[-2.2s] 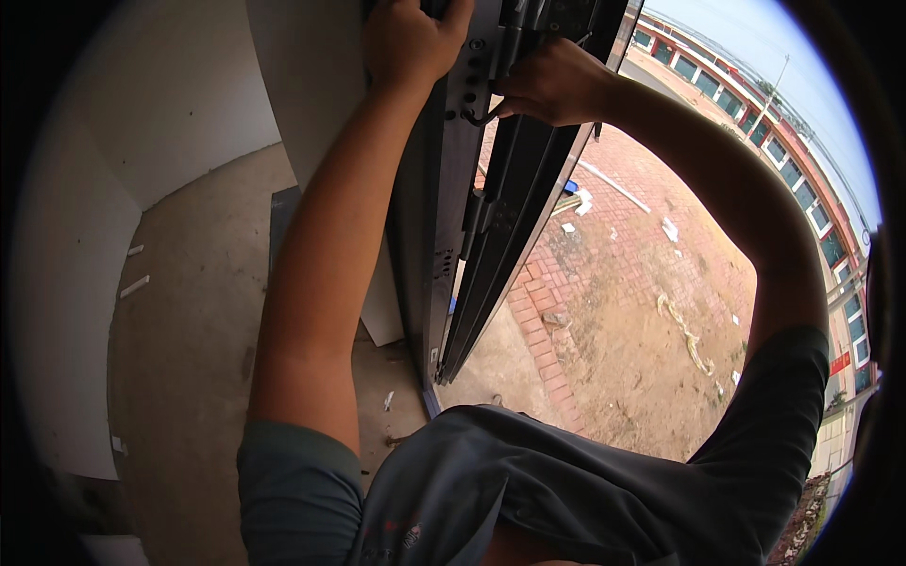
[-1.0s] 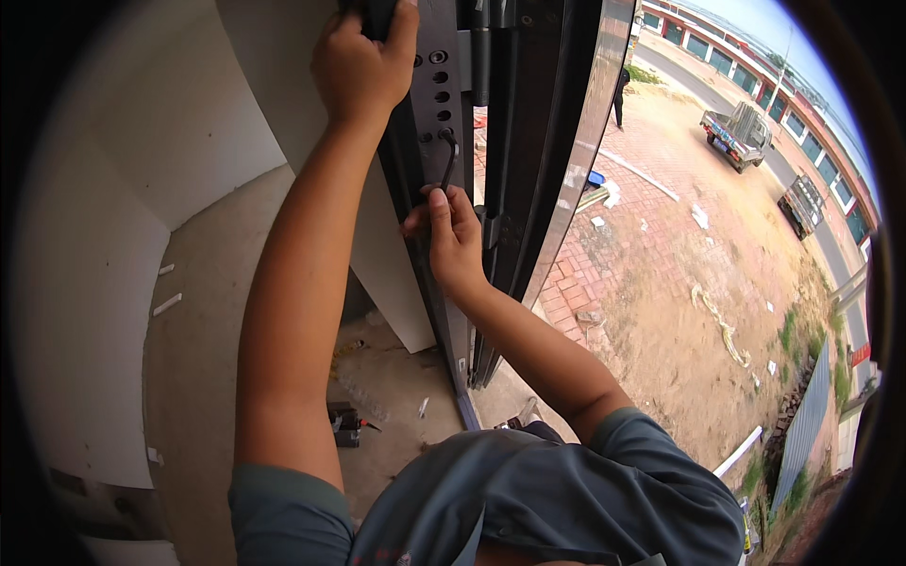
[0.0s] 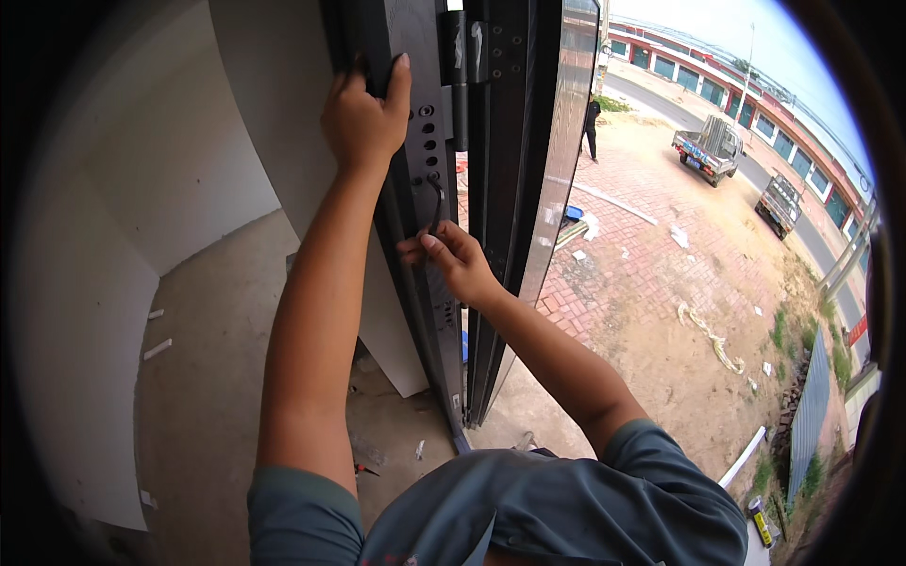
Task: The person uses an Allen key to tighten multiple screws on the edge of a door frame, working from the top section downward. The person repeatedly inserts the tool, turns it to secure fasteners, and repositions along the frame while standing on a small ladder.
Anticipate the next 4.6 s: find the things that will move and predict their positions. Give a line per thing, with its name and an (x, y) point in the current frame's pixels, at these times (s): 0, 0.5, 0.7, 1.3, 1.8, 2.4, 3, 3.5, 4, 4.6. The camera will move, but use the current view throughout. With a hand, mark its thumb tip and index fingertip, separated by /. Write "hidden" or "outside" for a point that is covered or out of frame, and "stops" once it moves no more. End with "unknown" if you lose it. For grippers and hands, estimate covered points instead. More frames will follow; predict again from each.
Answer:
large Allen key: (436, 219) (456, 216) (476, 187) (448, 170) (456, 170) (458, 168) (451, 164) (463, 173) (442, 208) (426, 218)
left hand: (405, 64)/(380, 74) (404, 66)/(376, 74) (408, 58)/(377, 62) (407, 56)/(375, 55) (403, 55)/(369, 53) (405, 60)/(373, 56) (405, 56)/(376, 57) (403, 59)/(377, 63) (402, 60)/(380, 66) (399, 58)/(377, 70)
right hand: (426, 237)/(418, 243) (464, 222)/(473, 209) (488, 185)/(503, 172) (456, 168)/(472, 134) (466, 166)/(475, 141) (464, 172)/(482, 146) (460, 167)/(475, 138) (468, 175)/(486, 162) (443, 216)/(439, 251) (415, 232)/(408, 250)

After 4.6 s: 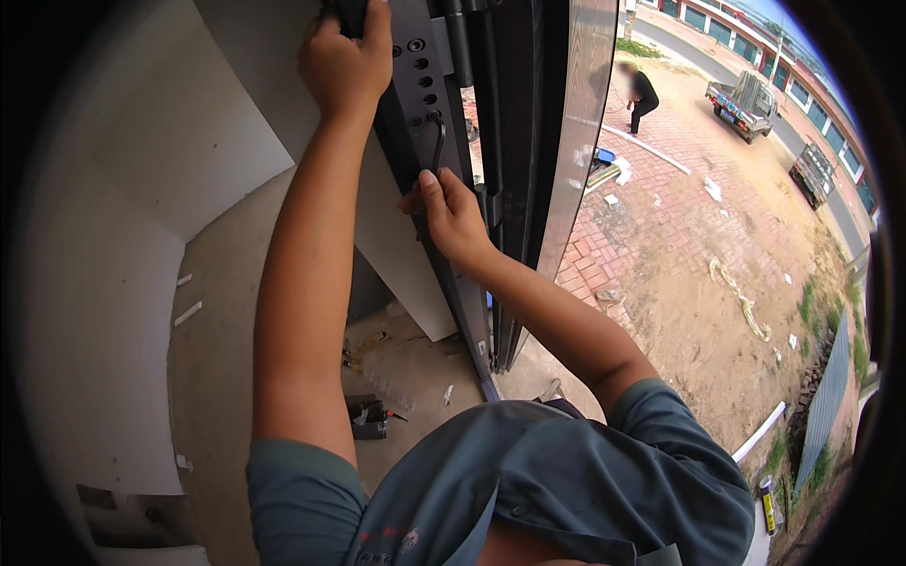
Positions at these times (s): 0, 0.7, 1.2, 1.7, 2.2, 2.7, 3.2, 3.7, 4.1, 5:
large Allen key: (436, 158) (414, 166) (414, 166) (432, 164) (445, 163) (425, 171) (407, 160) (417, 186) (450, 191) (473, 169)
left hand: outside/(363, 8) outside/(360, 8) outside/(360, 9) outside/(360, 6) outside/(364, 4) outside/(360, 7) outside/(360, 12) outside/(363, 17) outside/(358, 14) (356, 2)/(344, 32)
right hand: (424, 174)/(419, 194) (400, 167)/(385, 184) (399, 174)/(390, 185) (416, 185)/(422, 189) (432, 185)/(444, 195) (405, 187)/(399, 209) (371, 180)/(366, 183) (414, 217)/(405, 210) (460, 205)/(461, 199) (491, 180)/(484, 172)

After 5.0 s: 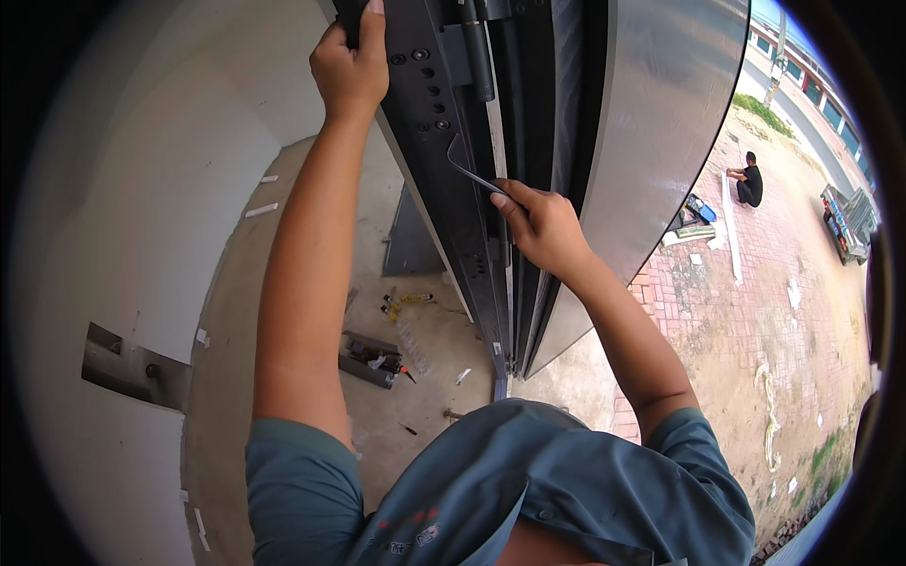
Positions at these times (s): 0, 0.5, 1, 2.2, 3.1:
large Allen key: (484, 183) (479, 189) (482, 133) (489, 127) (466, 171)
left hand: (376, 2)/(378, 25) (366, 11)/(361, 49) (376, 2)/(374, 25) (385, 2)/(380, 17) outside/(380, 13)
right hand: (496, 199)/(498, 188) (492, 200)/(497, 196) (509, 133)/(526, 132) (510, 125)/(523, 123) (468, 189)/(459, 202)

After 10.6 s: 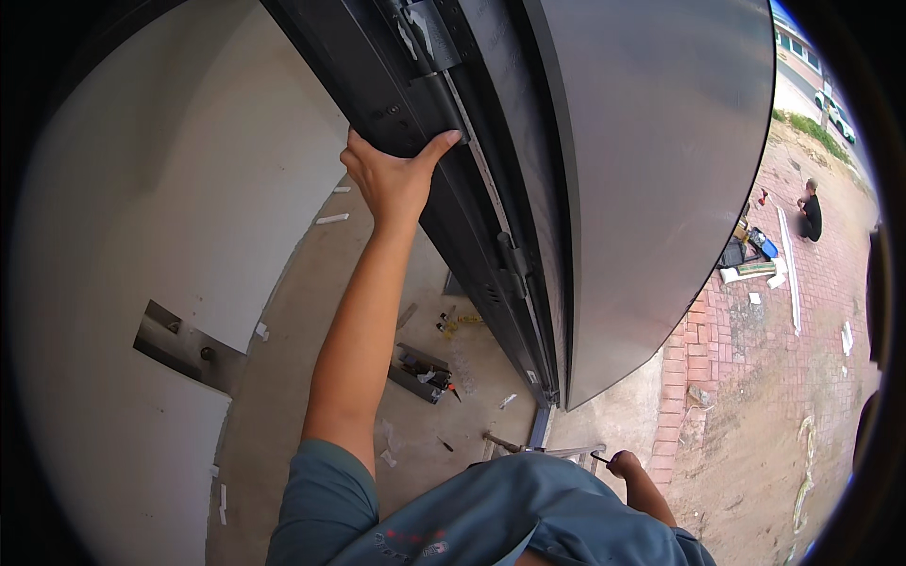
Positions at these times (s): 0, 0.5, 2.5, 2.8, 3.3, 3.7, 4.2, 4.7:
large Allen key: (603, 460) (595, 465) (563, 475) (567, 462) (555, 393) (531, 384) (493, 372) (463, 407)
left hand: (454, 138)/(354, 134) (425, 129)/(347, 125) (438, 136)/(367, 116) (439, 140)/(375, 119) (458, 137)/(376, 119) (454, 150)/(377, 126) (464, 365)/(468, 343) (465, 397)/(468, 359)
right hand: (606, 467)/(613, 466) (602, 471)/(604, 471) (572, 488)/(575, 491) (568, 467)/(570, 469) (561, 401)/(567, 404) (539, 392)/(545, 392) (501, 391)/(505, 385) (465, 393)/(471, 395)

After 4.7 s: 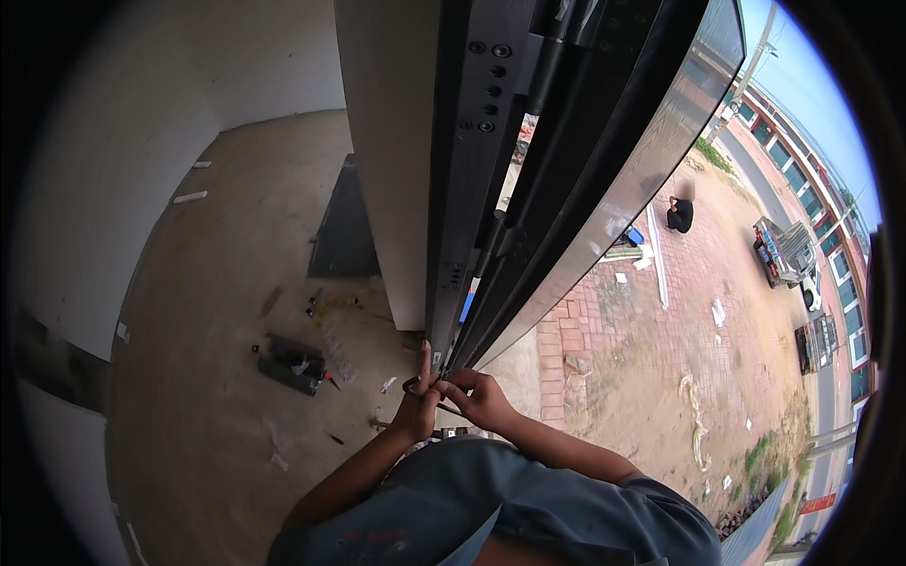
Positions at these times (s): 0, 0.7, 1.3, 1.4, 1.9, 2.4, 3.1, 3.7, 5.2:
large Allen key: (436, 402) (450, 412) (443, 363) (439, 359) (466, 276) (495, 227) (493, 213) (489, 191) (479, 186)
thin black Allen key: hidden hidden (449, 353) (446, 351) (494, 230) (535, 190) (518, 160) (512, 137) (512, 143)
left hand: (435, 391)/(426, 348) (443, 389)/(445, 338) (452, 367)/(457, 360) (458, 367)/(460, 363) (504, 244)/(519, 260) (531, 171)/(560, 192) (517, 157)/(555, 170) (509, 135)/(541, 151) (498, 122)/(518, 152)
right hand: (442, 386)/(441, 388) (445, 378)/(445, 376) (454, 345)/(466, 342) (452, 345)/(464, 339) (515, 313)/(532, 285) (556, 265)/(566, 238) (561, 240)/(552, 206) (537, 213)/(525, 165) (482, 190)/(508, 179)

